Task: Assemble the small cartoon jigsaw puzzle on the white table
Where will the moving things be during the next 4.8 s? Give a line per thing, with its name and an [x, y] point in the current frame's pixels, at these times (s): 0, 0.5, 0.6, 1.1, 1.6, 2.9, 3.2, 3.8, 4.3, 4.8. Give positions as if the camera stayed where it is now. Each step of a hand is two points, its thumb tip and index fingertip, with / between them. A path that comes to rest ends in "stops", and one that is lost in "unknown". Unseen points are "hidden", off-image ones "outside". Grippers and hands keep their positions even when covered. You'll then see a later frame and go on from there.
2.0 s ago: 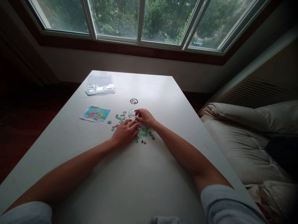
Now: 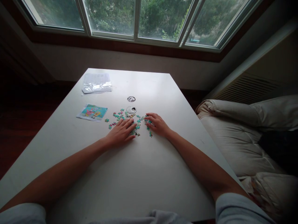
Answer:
bunch of colorful jigsaw pieces: [134, 124] [134, 125] [134, 126] [133, 127] [132, 128] [127, 127] [127, 128] [127, 128] [128, 128] [130, 129]
left hand: [135, 136]/[137, 125] [132, 127]/[134, 119] [133, 127]/[135, 120] [128, 126]/[136, 120] [126, 126]/[131, 125] [117, 117]/[120, 118] [114, 115]/[116, 115] [114, 117]/[119, 118] [116, 121]/[121, 124] [127, 125]/[130, 123]
right hand: [147, 124]/[144, 120] [140, 129]/[139, 127] [138, 133]/[139, 131] [141, 127]/[137, 124] [143, 126]/[138, 123] [139, 137]/[134, 134] [140, 133]/[137, 132] [141, 132]/[138, 132] [142, 128]/[138, 124] [139, 131]/[134, 126]

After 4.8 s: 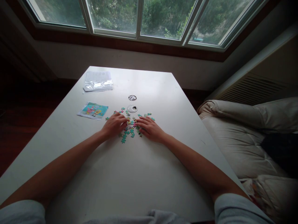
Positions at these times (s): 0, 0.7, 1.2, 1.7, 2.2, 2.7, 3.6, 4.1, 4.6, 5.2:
left hand: [127, 123]/[131, 122] [127, 122]/[128, 121] [126, 121]/[127, 122] [120, 117]/[123, 117] [119, 116]/[121, 117] [116, 114]/[119, 115] [116, 114]/[119, 115] [119, 116]/[121, 117] [135, 131]/[139, 122] [133, 130]/[137, 125]
right hand: [140, 130]/[134, 125] [139, 128]/[135, 125] [136, 132]/[131, 127] [135, 125]/[132, 124] [129, 122]/[129, 121] [131, 123]/[132, 122] [131, 122]/[132, 120] [131, 123]/[132, 121] [140, 114]/[137, 112] [140, 113]/[140, 113]

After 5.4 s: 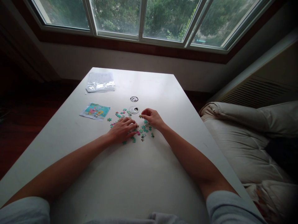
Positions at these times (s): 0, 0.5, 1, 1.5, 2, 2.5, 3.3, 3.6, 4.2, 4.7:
yellow patterned jigsaw piece: [140, 116] [138, 122] [137, 122] [137, 122] [136, 124] [136, 124] [136, 124] [136, 124] [138, 121] [140, 121]
left hand: [136, 133]/[139, 126] [135, 131]/[137, 126] [135, 131]/[138, 126] [132, 127]/[137, 124] [115, 122]/[117, 125] [121, 128]/[122, 129] [122, 126]/[125, 125] [123, 126]/[123, 124] [123, 125]/[125, 124] [128, 123]/[130, 121]
right hand: [141, 116]/[142, 115] [140, 120]/[139, 120] [140, 121]/[139, 121] [139, 121]/[140, 122] [139, 120]/[139, 121] [140, 120]/[139, 122] [139, 122]/[138, 121] [136, 126]/[138, 120] [138, 123]/[138, 118] [139, 124]/[140, 119]

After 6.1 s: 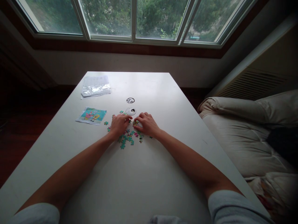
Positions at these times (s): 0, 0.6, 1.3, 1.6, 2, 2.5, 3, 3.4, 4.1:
left hand: [129, 119]/[132, 119] [129, 120]/[133, 119] [129, 122]/[131, 123] [130, 125]/[131, 125] [132, 125]/[130, 127] [132, 127]/[134, 126] [120, 116]/[122, 114] [112, 117]/[114, 115] [114, 117]/[115, 117]

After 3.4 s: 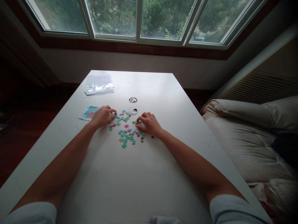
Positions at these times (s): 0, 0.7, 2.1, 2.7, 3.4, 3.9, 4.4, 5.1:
teal patterned jigsaw piece: [115, 116] [116, 115] [132, 117] [132, 118] [135, 120] stops
left hand: [114, 116]/[116, 113] [117, 116]/[118, 116] [133, 118]/[133, 118] [131, 119]/[132, 117] [134, 121]/[136, 116] [134, 119]/[133, 117] [130, 120]/[132, 119] [132, 120]/[134, 120]
right hand: [137, 126]/[138, 122] [137, 126]/[138, 122] [137, 126]/[138, 121] [137, 124]/[138, 119] [137, 121]/[138, 122] [137, 120]/[138, 122] [136, 126]/[135, 121] [136, 126]/[136, 122]

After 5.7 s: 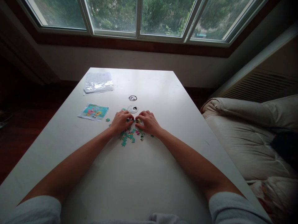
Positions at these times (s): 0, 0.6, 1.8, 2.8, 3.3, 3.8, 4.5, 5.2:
bunch of colorful jigsaw pieces: [130, 133] [130, 133] [131, 119] [130, 118] [128, 119] [130, 121] [125, 121] [121, 122]
left hand: [133, 121]/[134, 121] [131, 119]/[134, 118] [126, 143]/[133, 131] [132, 135]/[136, 124] [128, 127]/[129, 118] [125, 123]/[127, 117] [120, 118]/[122, 115] [109, 112]/[114, 111]
right hand: [136, 125]/[135, 120] [137, 121]/[136, 117] [145, 148]/[138, 133] [143, 128]/[139, 121] [139, 116]/[136, 114] [132, 116]/[128, 112] [126, 118]/[124, 114] [126, 116]/[125, 113]

